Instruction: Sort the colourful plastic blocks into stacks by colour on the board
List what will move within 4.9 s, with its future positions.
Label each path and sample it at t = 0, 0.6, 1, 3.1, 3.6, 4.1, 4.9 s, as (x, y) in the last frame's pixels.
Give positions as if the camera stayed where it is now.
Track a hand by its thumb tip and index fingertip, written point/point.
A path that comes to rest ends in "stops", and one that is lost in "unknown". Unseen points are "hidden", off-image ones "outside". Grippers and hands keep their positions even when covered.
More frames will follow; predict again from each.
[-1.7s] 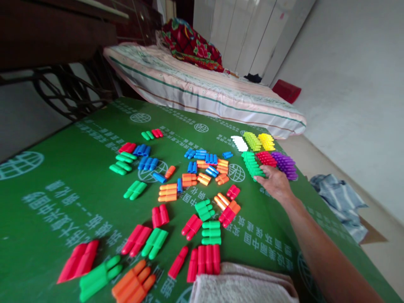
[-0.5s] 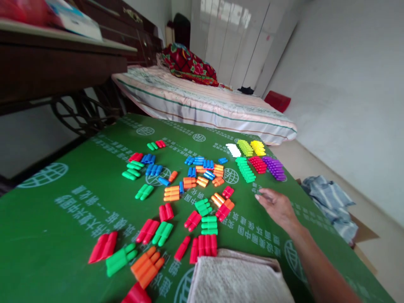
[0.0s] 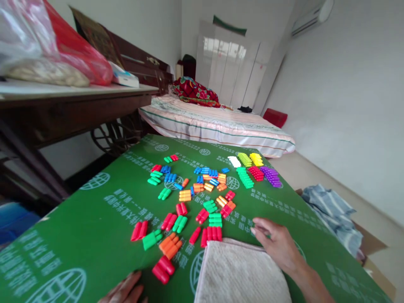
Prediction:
right hand: (253, 230)/(249, 223) (241, 263)/(231, 261) (239, 267)/(233, 260) (240, 259)/(234, 257) unknown

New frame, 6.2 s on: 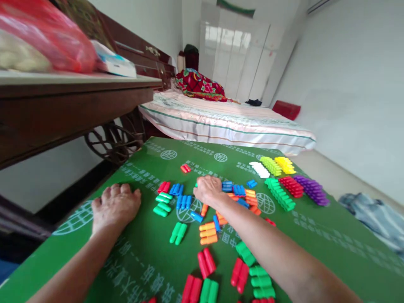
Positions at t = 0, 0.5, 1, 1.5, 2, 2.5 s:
small green plastic block: hidden (262, 181) (278, 182) (277, 182) (273, 180) hidden

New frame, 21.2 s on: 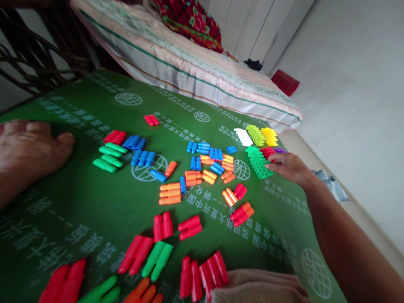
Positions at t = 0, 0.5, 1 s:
right hand: (267, 166)/(267, 166) (266, 165)/(268, 166) (257, 169)/(257, 166)

